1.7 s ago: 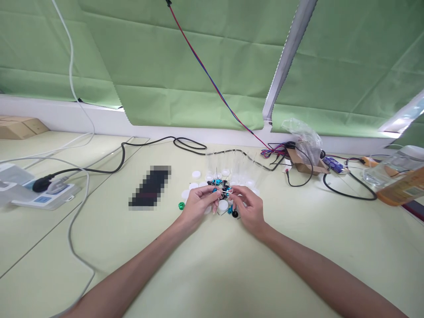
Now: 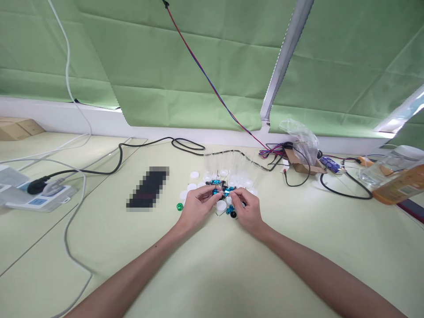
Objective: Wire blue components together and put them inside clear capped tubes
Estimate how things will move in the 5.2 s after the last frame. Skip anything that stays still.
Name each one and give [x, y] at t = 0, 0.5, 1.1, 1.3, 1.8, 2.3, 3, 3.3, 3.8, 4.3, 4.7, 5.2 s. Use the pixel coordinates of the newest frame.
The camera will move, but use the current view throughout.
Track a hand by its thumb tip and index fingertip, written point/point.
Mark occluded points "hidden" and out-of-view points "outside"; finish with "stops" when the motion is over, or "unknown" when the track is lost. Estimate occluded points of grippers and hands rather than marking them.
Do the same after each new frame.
blue component with metal wire: [218, 192] [213, 187] [212, 186] [213, 186] [213, 186] [212, 185] [215, 188] stops
small metal hex key: [227, 193] [227, 198] [214, 220] stops
left hand: [224, 194]/[223, 194] [220, 190]/[218, 191] [218, 188]/[216, 184] [218, 188]/[216, 187] [216, 186]/[214, 185] [216, 185]/[213, 183] [219, 189]/[214, 191] [219, 189]/[214, 191] [220, 191]/[215, 192] stops
right hand: [233, 194]/[230, 200] [233, 194]/[230, 200] [216, 225]/[224, 236] [215, 224]/[223, 234] [214, 219]/[220, 223] [225, 197]/[221, 195] [225, 197]/[220, 195] [225, 196]/[220, 194] [225, 195]/[222, 197] [224, 197]/[222, 198] [225, 196]/[223, 200] [232, 194]/[230, 201]

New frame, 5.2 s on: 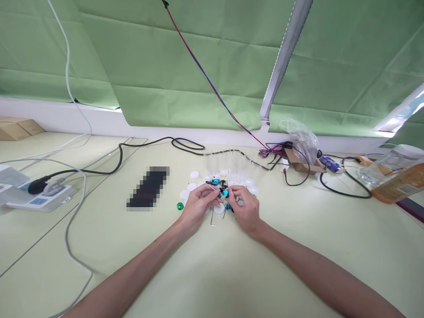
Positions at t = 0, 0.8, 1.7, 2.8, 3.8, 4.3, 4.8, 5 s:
right hand: [232, 193]/[230, 200] [234, 194]/[233, 201] [230, 195]/[227, 197] [230, 196]/[225, 191] [231, 194]/[228, 190] stops

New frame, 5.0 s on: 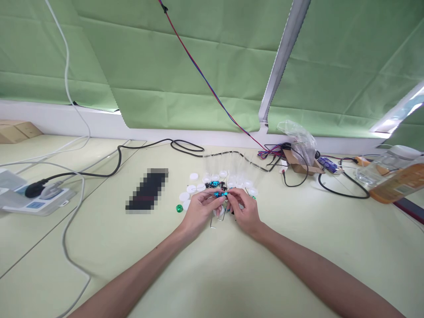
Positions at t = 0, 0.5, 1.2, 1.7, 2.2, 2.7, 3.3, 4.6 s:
left hand: [226, 197]/[225, 193] [228, 198]/[225, 194] [225, 196]/[223, 192] [227, 200]/[226, 195] [228, 200]/[226, 196] [225, 196]/[224, 192] [225, 196]/[226, 192] [218, 192]/[218, 196]
right hand: [230, 197]/[227, 195] [231, 196]/[228, 197] [228, 199]/[225, 194] [231, 196]/[227, 201] [232, 195]/[230, 206] [228, 198]/[225, 192] [230, 196]/[227, 201] [230, 195]/[226, 197]

